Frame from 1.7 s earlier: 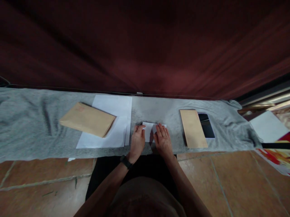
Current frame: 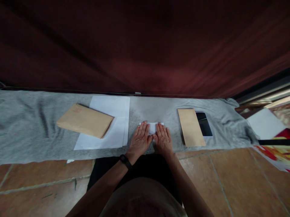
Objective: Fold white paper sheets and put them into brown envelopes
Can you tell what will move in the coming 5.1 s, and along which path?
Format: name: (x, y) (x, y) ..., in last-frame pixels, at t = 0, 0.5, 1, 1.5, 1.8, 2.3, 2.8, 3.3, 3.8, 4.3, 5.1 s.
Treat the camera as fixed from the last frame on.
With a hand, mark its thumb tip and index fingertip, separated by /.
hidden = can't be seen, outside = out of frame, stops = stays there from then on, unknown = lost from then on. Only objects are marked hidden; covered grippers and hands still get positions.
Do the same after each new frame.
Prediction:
left hand: (150, 137)/(148, 126) (148, 138)/(143, 127) (146, 139)/(143, 127) (145, 140)/(145, 129) (148, 146)/(151, 135) (149, 148)/(151, 135) (149, 148)/(150, 135) (149, 148)/(150, 135) (149, 148)/(150, 136) (149, 148)/(149, 136) (151, 137)/(150, 126)
right hand: (154, 135)/(156, 125) (159, 136)/(162, 126) (156, 137)/(157, 127) (153, 140)/(155, 130) (153, 140)/(154, 130) (158, 140)/(161, 129) (158, 139)/(158, 129) (156, 138)/(158, 127) (155, 136)/(155, 126) (152, 135)/(153, 126) (156, 136)/(159, 125)

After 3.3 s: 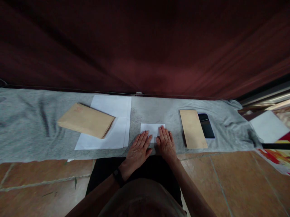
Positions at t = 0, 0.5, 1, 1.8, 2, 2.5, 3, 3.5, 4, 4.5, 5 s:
left hand: (150, 149)/(152, 136) (150, 149)/(152, 137) (150, 149)/(151, 137) (152, 138)/(152, 127) (149, 137)/(147, 126) (148, 136)/(145, 125) (146, 127)/(148, 124) (143, 141)/(147, 141) (151, 139)/(152, 130) (153, 139)/(149, 127) (148, 139)/(144, 128)
right hand: (158, 139)/(159, 128) (156, 137)/(156, 127) (154, 136)/(154, 127) (158, 137)/(161, 126) (158, 137)/(162, 126) (162, 128)/(161, 121) (166, 123)/(163, 124) (166, 143)/(160, 141) (155, 138)/(152, 128) (157, 137)/(161, 126) (162, 137)/(167, 128)

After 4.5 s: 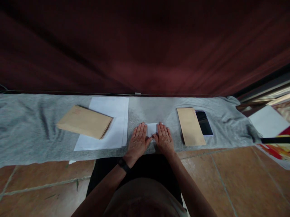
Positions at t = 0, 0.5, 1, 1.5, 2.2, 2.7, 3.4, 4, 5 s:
left hand: (151, 138)/(146, 126) (145, 139)/(142, 127) (145, 139)/(141, 127) (145, 139)/(141, 127) (155, 146)/(157, 134) (153, 146)/(152, 133) (149, 145)/(145, 132) (138, 141)/(139, 131) (99, 140)/(97, 125)
right hand: (155, 136)/(158, 125) (160, 136)/(164, 126) (162, 132)/(164, 128) (162, 132)/(163, 135) (161, 133)/(162, 125) (155, 139)/(155, 130) (162, 137)/(164, 128) (161, 133)/(164, 130) (121, 134)/(120, 130)

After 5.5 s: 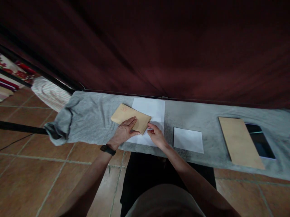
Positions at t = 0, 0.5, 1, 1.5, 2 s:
brown envelope: (131, 119) (130, 118) (129, 117) (127, 119) (134, 126)
left hand: (139, 133)/(137, 120) (140, 130)/(137, 119) (140, 129)/(137, 119) (136, 128)/(135, 117) (147, 139)/(144, 123)
right hand: (148, 131)/(146, 125) (145, 122)/(145, 123) (147, 121)/(145, 123) (144, 121)/(142, 120) (147, 123)/(145, 122)

